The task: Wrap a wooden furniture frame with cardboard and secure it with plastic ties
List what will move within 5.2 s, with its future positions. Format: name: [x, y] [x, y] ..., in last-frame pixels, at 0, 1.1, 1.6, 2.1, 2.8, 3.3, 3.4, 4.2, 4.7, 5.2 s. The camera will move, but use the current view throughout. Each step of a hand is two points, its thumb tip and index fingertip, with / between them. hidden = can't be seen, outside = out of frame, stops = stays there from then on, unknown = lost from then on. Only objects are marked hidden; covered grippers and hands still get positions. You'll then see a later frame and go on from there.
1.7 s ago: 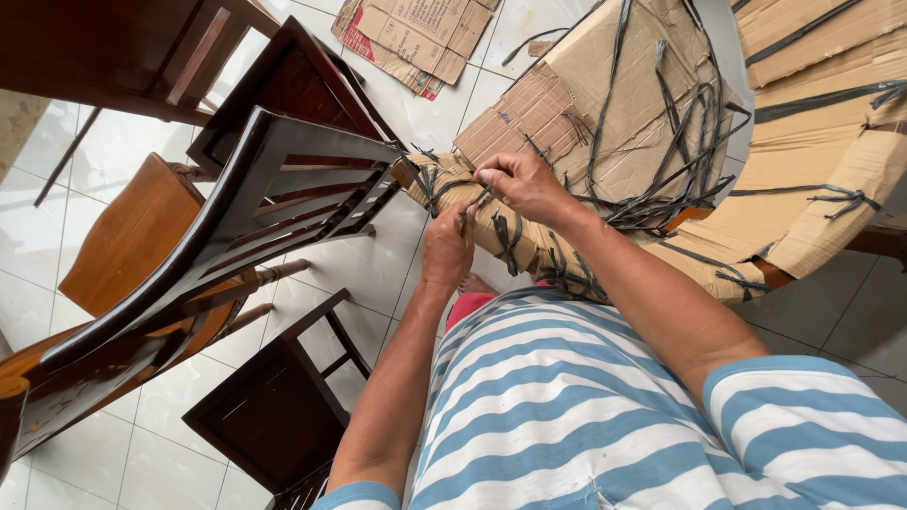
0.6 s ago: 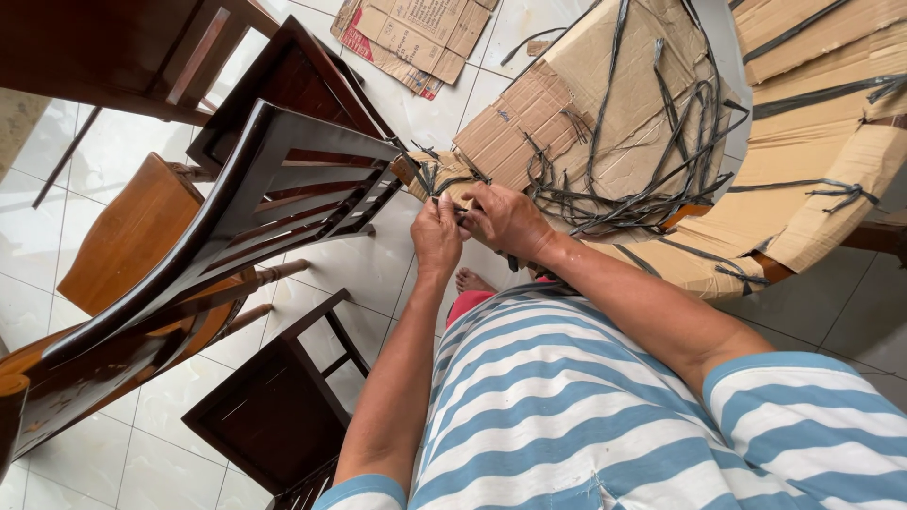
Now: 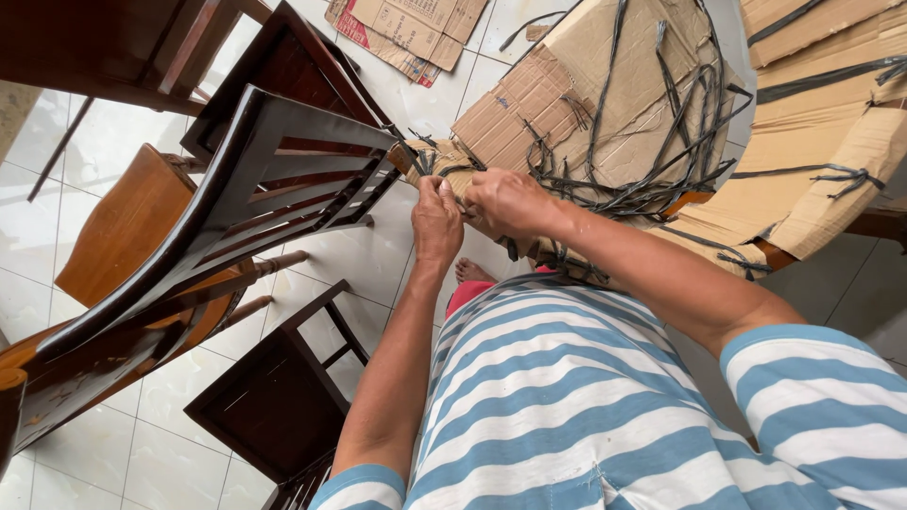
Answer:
black plastic tie: [459, 201] [463, 208] [460, 210] [464, 209] [477, 194] [453, 218] [462, 205] [485, 185] [485, 182] [476, 195]
left hand: [441, 184]/[445, 186] [460, 213]/[461, 227] [444, 206]/[453, 203] [462, 214]/[458, 212] [449, 227]/[450, 236] [453, 222]/[454, 233] [451, 220]/[453, 231] [458, 203]/[462, 213] [451, 195]/[461, 198] [475, 201]/[473, 193]
right hand: [472, 206]/[481, 209] [467, 202]/[471, 205] [462, 204]/[465, 209] [468, 199]/[472, 202] [486, 179]/[493, 182] [447, 207]/[458, 212] [456, 190]/[467, 196] [518, 165]/[524, 169] [504, 160]/[511, 166] [484, 191]/[489, 198]

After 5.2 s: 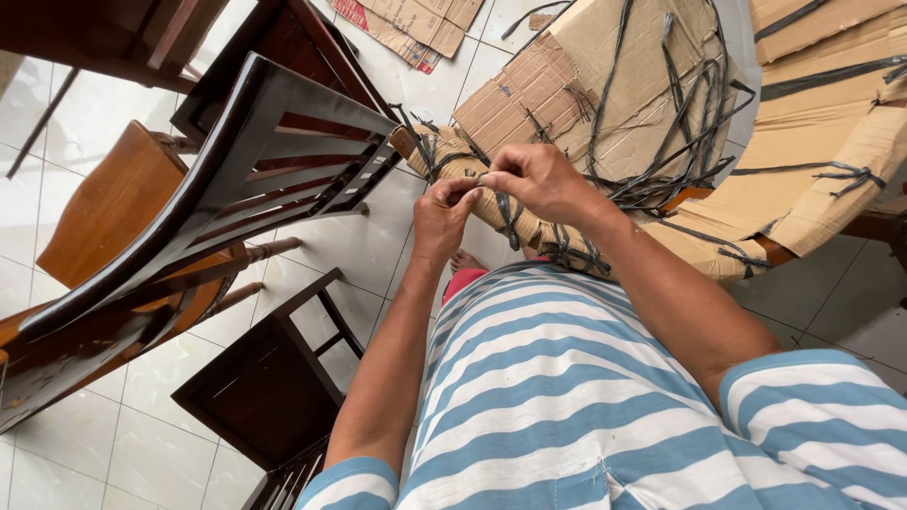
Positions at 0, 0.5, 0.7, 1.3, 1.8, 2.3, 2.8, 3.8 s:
black plastic tie: [479, 181] [478, 179] [475, 179] [456, 174] [456, 164] [452, 178] [451, 179] [464, 193]
left hand: [477, 188]/[475, 180] [476, 188]/[477, 186] [474, 188]/[475, 187] [455, 180]/[442, 171] [465, 195]/[443, 170] [463, 194]/[438, 171] [460, 197]/[435, 171] [471, 198]/[461, 195]
right hand: [488, 176]/[493, 184] [474, 180]/[462, 167] [467, 178]/[465, 180] [463, 183]/[465, 184] [464, 180]/[467, 175] [463, 178]/[460, 180] [465, 188]/[466, 189] [467, 188]/[469, 193]

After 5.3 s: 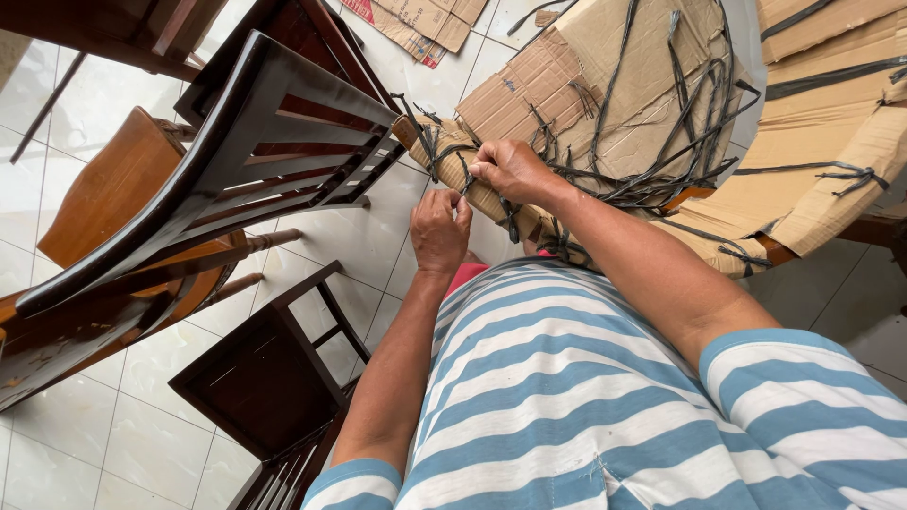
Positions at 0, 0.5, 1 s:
left hand: [460, 201]/[458, 205] [458, 205]/[455, 207] [422, 324]/[419, 335]
right hand: [469, 170]/[475, 173] [471, 167]/[479, 169] [545, 191]/[548, 174]

